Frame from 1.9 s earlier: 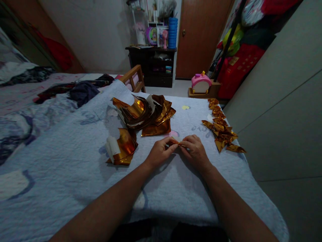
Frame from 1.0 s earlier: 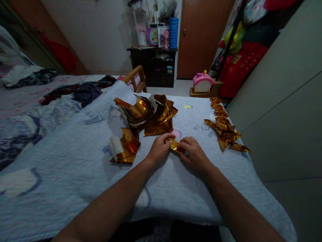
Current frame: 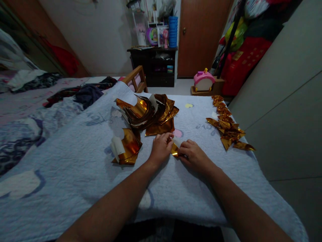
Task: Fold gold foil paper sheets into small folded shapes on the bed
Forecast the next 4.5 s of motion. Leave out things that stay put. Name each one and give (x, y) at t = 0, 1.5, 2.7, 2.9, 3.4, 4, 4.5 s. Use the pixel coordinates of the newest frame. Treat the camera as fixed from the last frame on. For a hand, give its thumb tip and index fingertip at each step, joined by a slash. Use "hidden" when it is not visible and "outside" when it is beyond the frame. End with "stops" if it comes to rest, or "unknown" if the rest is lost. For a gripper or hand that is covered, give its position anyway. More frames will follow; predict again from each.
left hand: (171, 142)/(175, 137) (174, 151)/(178, 152) (173, 154)/(175, 155) (173, 158)/(175, 155) (175, 154)/(174, 156) (175, 150)/(174, 154) (175, 151)/(173, 154)
right hand: (178, 155)/(177, 157) (181, 146)/(180, 145) (179, 156)/(175, 156) (179, 154)/(174, 154) (180, 154)/(181, 157) stops

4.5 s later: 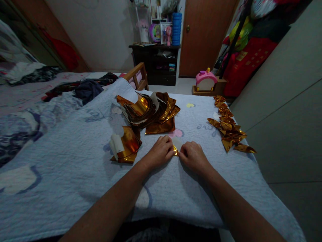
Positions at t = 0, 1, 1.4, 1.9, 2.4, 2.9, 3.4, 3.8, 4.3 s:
left hand: (175, 150)/(172, 154) (174, 151)/(172, 153) (174, 151)/(173, 152) (174, 152)/(172, 152) (174, 152)/(173, 151) (173, 152)/(173, 145) (175, 153)/(176, 135) (179, 151)/(174, 127) (182, 152)/(184, 142)
right hand: (179, 151)/(182, 155) (180, 151)/(182, 154) (180, 150)/(182, 154) (177, 152)/(182, 154) (178, 152)/(180, 143) (184, 151)/(183, 142) (178, 152)/(178, 136) (180, 152)/(177, 145) (182, 147)/(182, 135)

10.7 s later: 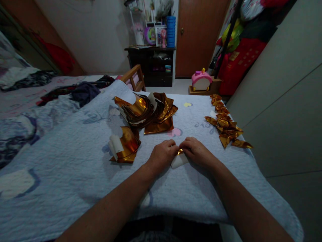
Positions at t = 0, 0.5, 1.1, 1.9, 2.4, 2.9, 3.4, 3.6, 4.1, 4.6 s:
right hand: (183, 149)/(179, 151) (183, 149)/(179, 151) (183, 149)/(178, 151) (186, 152)/(181, 156) (189, 153)/(185, 157) (190, 150)/(190, 155) (185, 146)/(184, 145) (182, 146)/(182, 141) (187, 148)/(182, 136) (184, 146)/(183, 147)

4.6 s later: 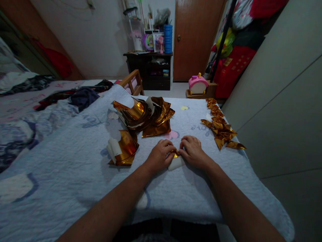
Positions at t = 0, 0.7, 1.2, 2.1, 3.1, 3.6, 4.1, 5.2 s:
small folded gold foil sheet: (176, 158) (175, 157) (175, 158) (174, 152) (173, 147) (171, 151) stops
left hand: (174, 153)/(177, 152) (173, 154)/(179, 149) (174, 155)/(178, 150) (172, 146)/(174, 146) (170, 140)/(169, 140) (167, 144)/(169, 145) (167, 145)/(169, 147) (170, 156)/(169, 155)
right hand: (181, 148)/(180, 149) (178, 152)/(178, 152) (179, 153)/(179, 154) (181, 151)/(179, 150) (181, 151)/(174, 142) (176, 155)/(168, 153) (171, 158)/(168, 160) (171, 156)/(170, 157)

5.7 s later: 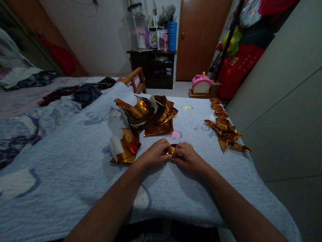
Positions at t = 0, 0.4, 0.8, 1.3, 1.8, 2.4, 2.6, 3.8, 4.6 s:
left hand: (171, 157)/(171, 156) (171, 156)/(170, 156) (170, 156)/(170, 157) (172, 157)/(171, 156) (171, 157)/(170, 156) (171, 157)/(170, 156) (172, 157)/(169, 157) (171, 157)/(171, 157) (170, 158)/(173, 145)
right hand: (173, 159)/(172, 160) (172, 157)/(171, 159) (174, 156)/(174, 158) (173, 155)/(175, 157) (173, 154)/(174, 157) (174, 155)/(174, 155) (174, 154)/(173, 154) (173, 155)/(173, 148) (183, 150)/(183, 147)

